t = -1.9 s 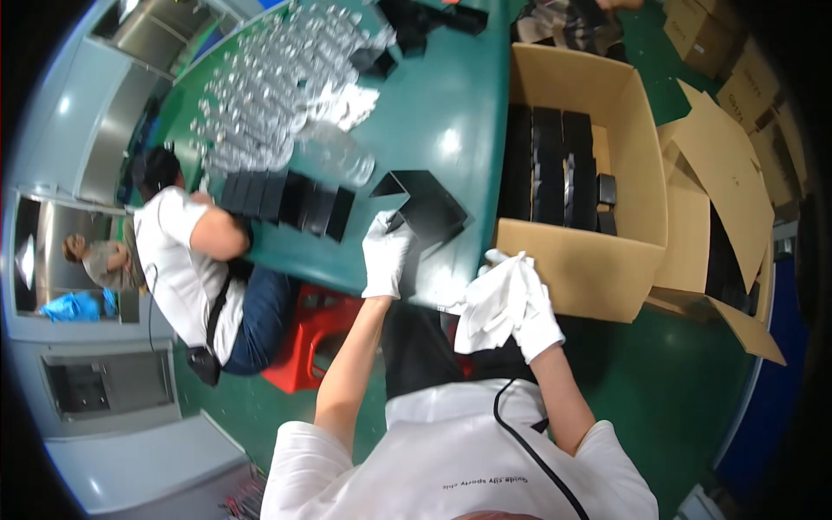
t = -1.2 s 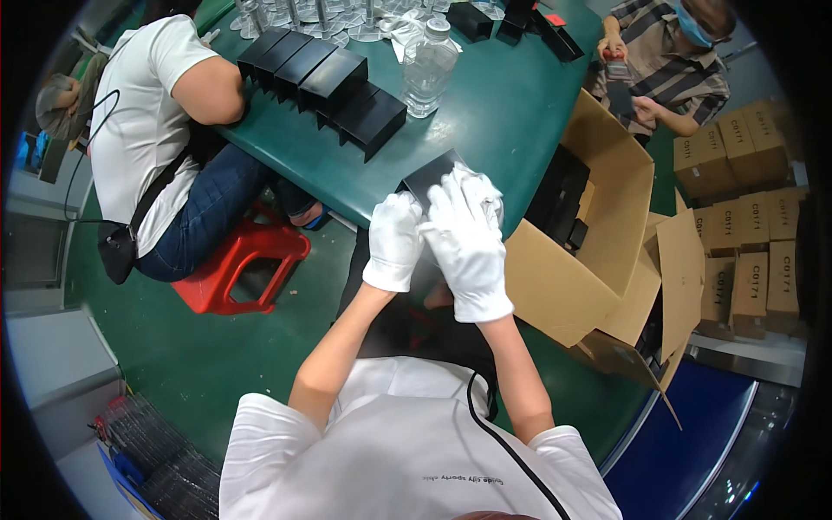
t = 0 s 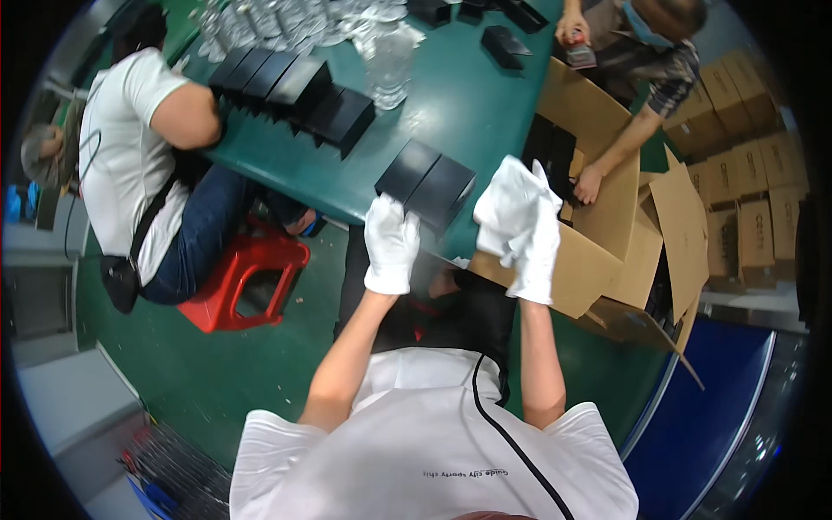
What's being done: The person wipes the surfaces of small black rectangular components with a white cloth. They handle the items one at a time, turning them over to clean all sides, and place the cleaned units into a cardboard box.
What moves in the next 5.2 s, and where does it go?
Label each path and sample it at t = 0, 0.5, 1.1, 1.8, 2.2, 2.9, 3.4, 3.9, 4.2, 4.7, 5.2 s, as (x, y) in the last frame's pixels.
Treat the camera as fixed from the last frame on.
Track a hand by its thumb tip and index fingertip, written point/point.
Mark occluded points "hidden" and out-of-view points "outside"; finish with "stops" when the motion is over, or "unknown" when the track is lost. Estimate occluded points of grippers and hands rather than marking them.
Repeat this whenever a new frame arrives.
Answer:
white cloth: (510, 205) (429, 276) (523, 228) (491, 256) (430, 309) (460, 283) (384, 205) (448, 297) (506, 196) (460, 306) (478, 209)
black rectangular component: (408, 173) (420, 164) (441, 237) (442, 300) (476, 224) (394, 180) (357, 171) (401, 176) stops
black rectangular component: (442, 192) (442, 189) (450, 255) (469, 294) (476, 253) (438, 206) (438, 206) (438, 206) (438, 206) (443, 203) (429, 230)
left hand: (415, 212)/(411, 200) (413, 200)/(414, 191) (438, 244)/(438, 228) (432, 279)/(439, 273) (454, 259)/(455, 241) (377, 194)/(380, 191) (345, 221)/(368, 217) (359, 226)/(372, 216) (397, 217)/(426, 232) (419, 216)/(423, 236) (445, 263)/(450, 247)
right hand: (531, 200)/(522, 177) (425, 282)/(425, 252) (513, 256)/(501, 225) (500, 247)/(476, 254) (424, 303)/(412, 286) (478, 283)/(473, 257) (364, 253)/(367, 208) (482, 285)/(462, 276) (496, 237)/(495, 210) (464, 305)/(455, 289) (456, 232)/(463, 206)

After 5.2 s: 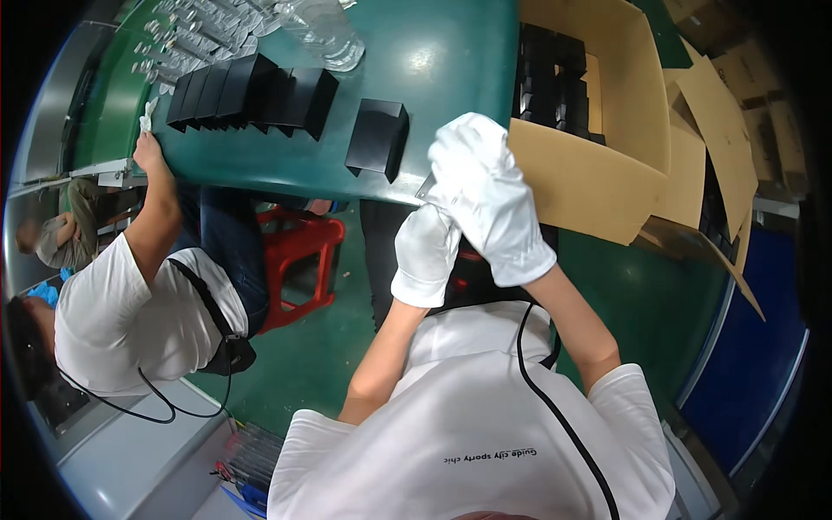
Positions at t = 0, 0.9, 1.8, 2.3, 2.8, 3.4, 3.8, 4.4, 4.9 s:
white cloth: (468, 153) (466, 213) (425, 133) (422, 136) (426, 135) (421, 137) (420, 137) (419, 141) (429, 115)
black rectangular component: (377, 138) (369, 130) (335, 96) (336, 95) (336, 95) (337, 95) (338, 92) (335, 99) (331, 99)
black rectangular component: (429, 186) (416, 139) (373, 94) (375, 92) (374, 94) (374, 94) (375, 92) (366, 101) (376, 108)
left hand: (457, 217)/(458, 198) (391, 166)/(379, 164) (361, 130)/(350, 137) (362, 130)/(350, 135) (362, 130)/(350, 138) (361, 131)/(351, 139) (364, 128)/(352, 141) (355, 135)/(347, 146) (321, 125)/(296, 106)
right hand: (450, 186)/(448, 155) (502, 197)/(483, 194) (449, 108)/(445, 93) (445, 118)/(442, 99) (450, 109)/(444, 96) (446, 126)/(445, 97) (441, 125)/(443, 104) (442, 135)/(442, 107) (478, 84)/(438, 90)

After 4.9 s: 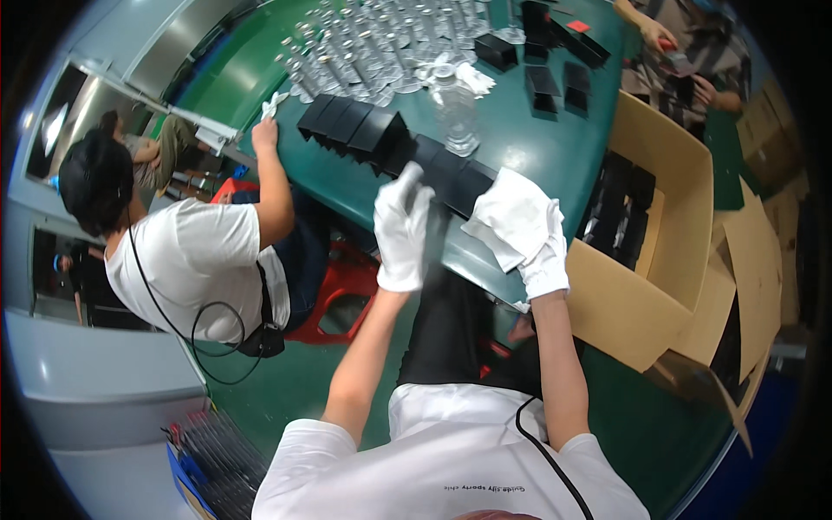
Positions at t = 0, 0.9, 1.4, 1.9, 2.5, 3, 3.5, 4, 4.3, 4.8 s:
white cloth: (511, 216) (561, 193) (556, 198) (538, 191) (539, 192) (540, 194) (549, 196) (570, 218) (586, 253) (519, 235)
clear plastic bottle: (456, 114) (524, 147) (516, 137) (448, 93) (456, 95) stops
black rectangular component: (542, 88) (542, 88) (542, 88) (542, 88) (537, 82) (567, 59) (572, 65) (554, 94) (496, 245) (488, 248)
black rectangular component: (576, 86) (576, 86) (576, 86) (576, 86) (576, 86) (576, 86) (585, 87) (571, 110) (521, 272) (516, 244)
left hand: (430, 194)/(417, 171) (512, 144)/(538, 126) (514, 148)/(544, 133) (455, 101)/(426, 71) (546, 80)/(541, 97) (561, 52)/(563, 67) (582, 88)/(583, 99) (555, 143)/(550, 147) (496, 285)/(496, 268) (499, 283)/(495, 278)
right hand: (556, 202)/(524, 197) (584, 171)/(565, 158) (575, 173)/(555, 156) (538, 179)/(536, 157) (572, 181)/(546, 167) (571, 181)/(543, 162) (576, 182)/(549, 162) (595, 214)/(569, 185) (584, 248)/(594, 224) (510, 262)/(513, 232)

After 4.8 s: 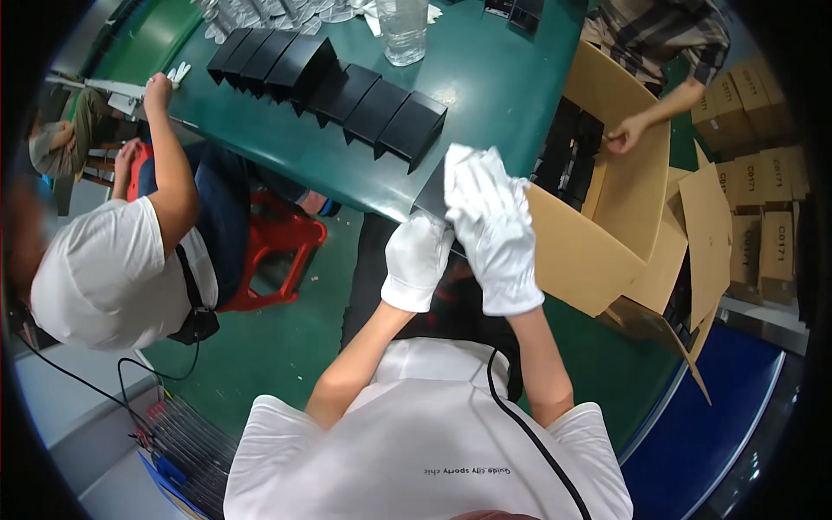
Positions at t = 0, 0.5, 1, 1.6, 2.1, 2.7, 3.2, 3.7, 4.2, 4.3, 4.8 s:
white cloth: (476, 179) (452, 199) (444, 202) (543, 199) (450, 307) (505, 220) (475, 221) (450, 295) (515, 242) (530, 203) (426, 281)
black rectangular component: (434, 192) hidden hidden (450, 207) (406, 198) (426, 275) (420, 262) (424, 181) (416, 173) (407, 181) (409, 184)
black rectangular component: (469, 188) (460, 158) (500, 190) (491, 228) (445, 204) (465, 282) (455, 273) (468, 209) stops
left hand: (448, 231)/(443, 226) (454, 230)/(443, 218) (452, 233)/(443, 220) (459, 248)/(461, 234) (398, 223)/(405, 214) (414, 262)/(423, 244) (422, 278)/(430, 264) (427, 221)/(427, 200) (388, 196)/(394, 204) (368, 208)/(386, 213) (398, 230)/(408, 231)
right hand: (464, 210)/(469, 176) (432, 237)/(417, 202) (419, 227)/(414, 194) (518, 239)/(536, 200) (490, 290)/(464, 281) (503, 239)/(491, 215) (510, 213)/(473, 213) (446, 312)/(441, 281) (507, 271)/(546, 228) (496, 241)/(521, 202) (425, 307)/(416, 284)

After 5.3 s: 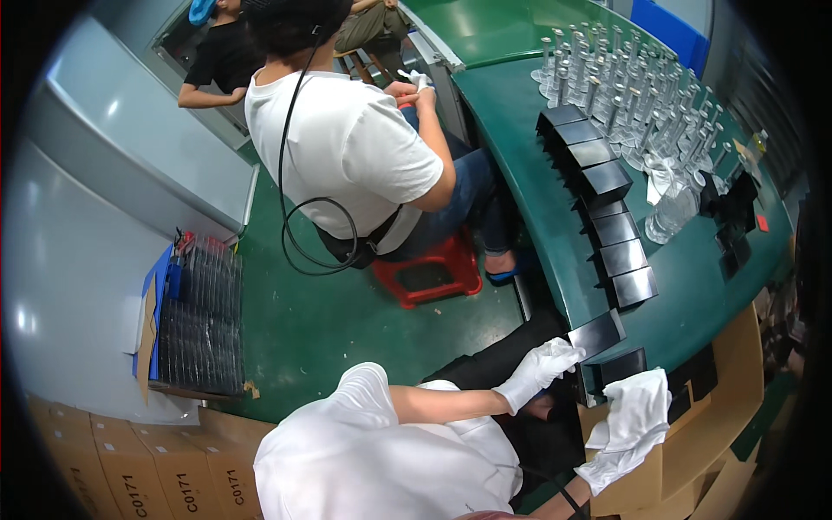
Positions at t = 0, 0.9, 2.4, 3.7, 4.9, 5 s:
white cloth: (634, 408) (681, 383) (610, 391) (624, 359) stops
black rectangular component: (595, 335) (606, 330) (599, 283) (614, 205) stops
black rectangular component: (619, 369) (627, 383) (612, 321) (627, 236) stops
black rectangular component: hidden hidden (737, 242) (728, 230) (716, 253) (716, 253)
left hand: (580, 357)/(576, 363) (615, 412)/(590, 415) (573, 310)/(582, 299) (723, 262)/(732, 229) (701, 267)/(685, 262) (705, 270)/(687, 259)
right hand: (663, 424)/(658, 401) (677, 381)/(691, 357) (626, 402)/(615, 384) (630, 367)/(627, 345) (617, 358)/(621, 346) (619, 360)/(623, 347)

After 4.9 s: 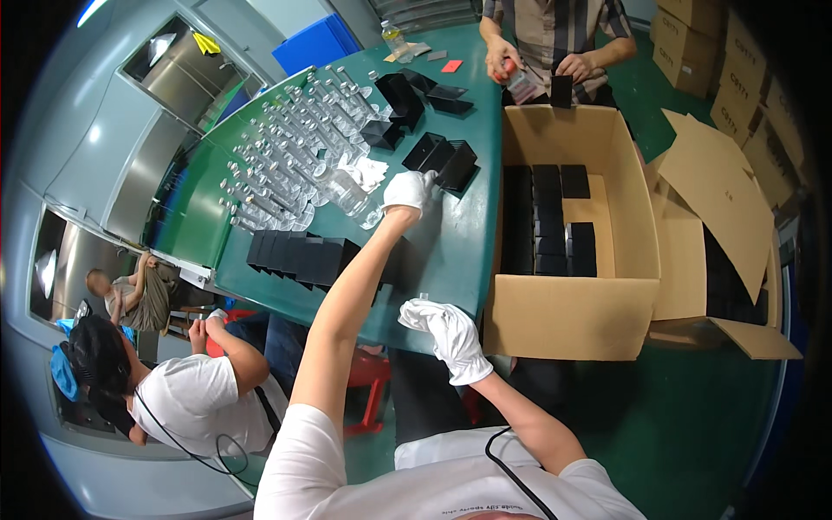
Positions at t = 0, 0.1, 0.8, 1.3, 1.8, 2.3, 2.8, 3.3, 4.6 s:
white cloth: (432, 320) (435, 318) (444, 310) (517, 309) (495, 256) (444, 251) (427, 295) (490, 274) (461, 314)
black rectangular component: (424, 153) (424, 153) (460, 160) (448, 265) (421, 276) (427, 286) (437, 282) (446, 278) (457, 337)
black rectangular component: (455, 166) (455, 166) (488, 172) (482, 280) (453, 283) (455, 297) (448, 270) (478, 276) (492, 342)
left hand: (433, 173)/(426, 188) (436, 171)/(423, 186) (462, 184)/(467, 182) (437, 300)/(447, 300) (440, 309)/(431, 309) (445, 312)/(439, 315) (443, 311)/(435, 294) (465, 310)/(460, 319) (459, 363)/(454, 372)
right hand: (430, 320)/(420, 313) (434, 319)/(423, 310) (450, 314)/(451, 304) (518, 303)/(537, 281) (482, 274)/(481, 252) (424, 269)/(424, 243) (411, 351)/(405, 316) (480, 271)/(477, 234) (475, 303)/(452, 300)

